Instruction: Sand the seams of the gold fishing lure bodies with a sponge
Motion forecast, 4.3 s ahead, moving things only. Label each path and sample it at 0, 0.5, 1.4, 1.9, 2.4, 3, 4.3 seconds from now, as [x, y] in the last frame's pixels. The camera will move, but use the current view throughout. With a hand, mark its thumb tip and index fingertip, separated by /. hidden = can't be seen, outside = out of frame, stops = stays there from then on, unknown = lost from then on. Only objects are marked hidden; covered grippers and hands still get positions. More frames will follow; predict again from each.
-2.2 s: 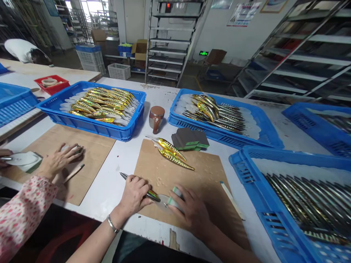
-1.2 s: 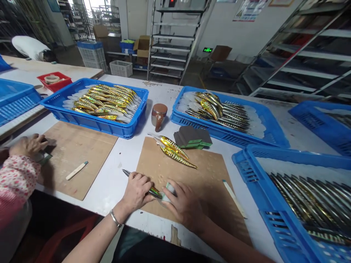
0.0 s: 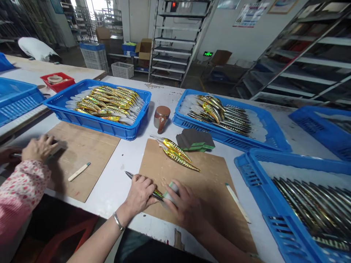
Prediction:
gold fishing lure with clear lip: [149, 189] [149, 190] [149, 188] [150, 189] [147, 192] [148, 194] [147, 196]
gray and green sanding sponge: [171, 191] [165, 186] [171, 191] [193, 185] [187, 184] [188, 188] [177, 187]
left hand: [162, 202]/[157, 189] [162, 203]/[156, 189] [161, 196]/[155, 188] [160, 199]/[154, 187] [156, 199]/[152, 191] stops
right hand: [167, 197]/[165, 187] [162, 192]/[161, 183] [166, 198]/[165, 188] [188, 184]/[189, 175] [198, 178]/[197, 177] [185, 177]/[189, 177] [173, 177]/[177, 175]

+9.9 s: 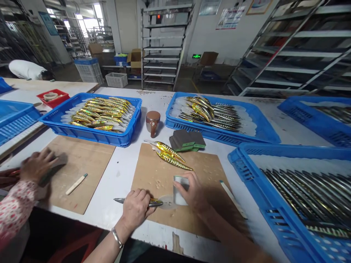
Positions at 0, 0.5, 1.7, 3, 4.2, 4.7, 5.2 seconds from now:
gray and green sanding sponge: [182, 190] [184, 190] [175, 189] [168, 189] stops
right hand: [174, 180]/[178, 178] [177, 179]/[181, 177] [171, 180]/[175, 178] [163, 181]/[166, 177] stops

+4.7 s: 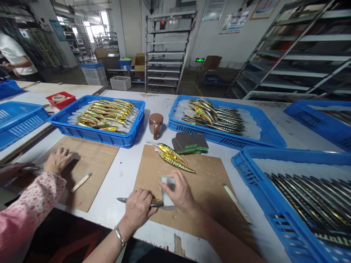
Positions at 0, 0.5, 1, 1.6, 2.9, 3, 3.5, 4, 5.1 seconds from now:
gold fishing lure with clear lip: [148, 202] [148, 203] [148, 202] [147, 198] [149, 199] [150, 198] [147, 192] stops
gray and green sanding sponge: [168, 191] [168, 190] [176, 177] [193, 195] [202, 195] [203, 195] [184, 199] [175, 192] [184, 197]
left hand: [157, 204]/[151, 201] [157, 205]/[150, 202] [157, 203]/[150, 200] [156, 202]/[147, 196] [154, 199]/[149, 197] [157, 200]/[151, 196] [155, 200]/[149, 191] [159, 203]/[150, 192] [159, 206]/[150, 195]
right hand: [165, 182]/[169, 179] [166, 180]/[170, 178] [171, 166]/[176, 166] [189, 183]/[194, 184] [196, 199]/[199, 188] [202, 201]/[198, 188] [183, 208]/[177, 197] [172, 198]/[170, 194] [179, 203]/[177, 199]

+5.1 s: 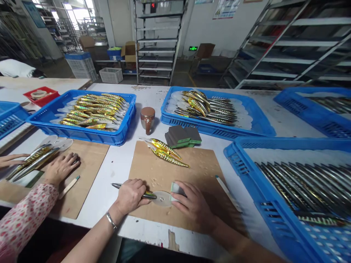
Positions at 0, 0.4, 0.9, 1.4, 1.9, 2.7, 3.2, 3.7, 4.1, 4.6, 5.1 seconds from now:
gray and green sanding sponge: [177, 192] [175, 192] [176, 193] [175, 191] [176, 191] [169, 191] [171, 192] [173, 192] [160, 187] stops
right hand: [173, 198]/[170, 194] [171, 199]/[168, 195] [173, 200]/[170, 196] [172, 198]/[169, 194] [171, 198]/[168, 195] [166, 198]/[163, 194] [169, 199]/[166, 195] [171, 199]/[167, 195] [159, 195]/[155, 191] stops

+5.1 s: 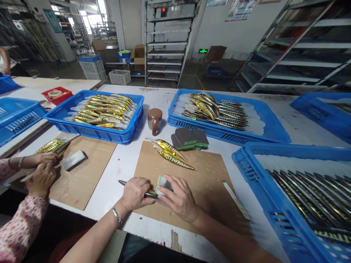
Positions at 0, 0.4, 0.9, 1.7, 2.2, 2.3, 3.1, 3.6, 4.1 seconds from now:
gray and green sanding sponge: [164, 186] [163, 184] [162, 184] [175, 190] [186, 179] [189, 182] [187, 185] [190, 186] [190, 186]
right hand: [162, 194]/[159, 189] [161, 192]/[159, 187] [160, 193]/[158, 188] [172, 198]/[169, 194] [182, 181]/[179, 178] [185, 184]/[182, 182] [183, 185]/[180, 182] [169, 189]/[168, 193] [170, 189]/[169, 193]

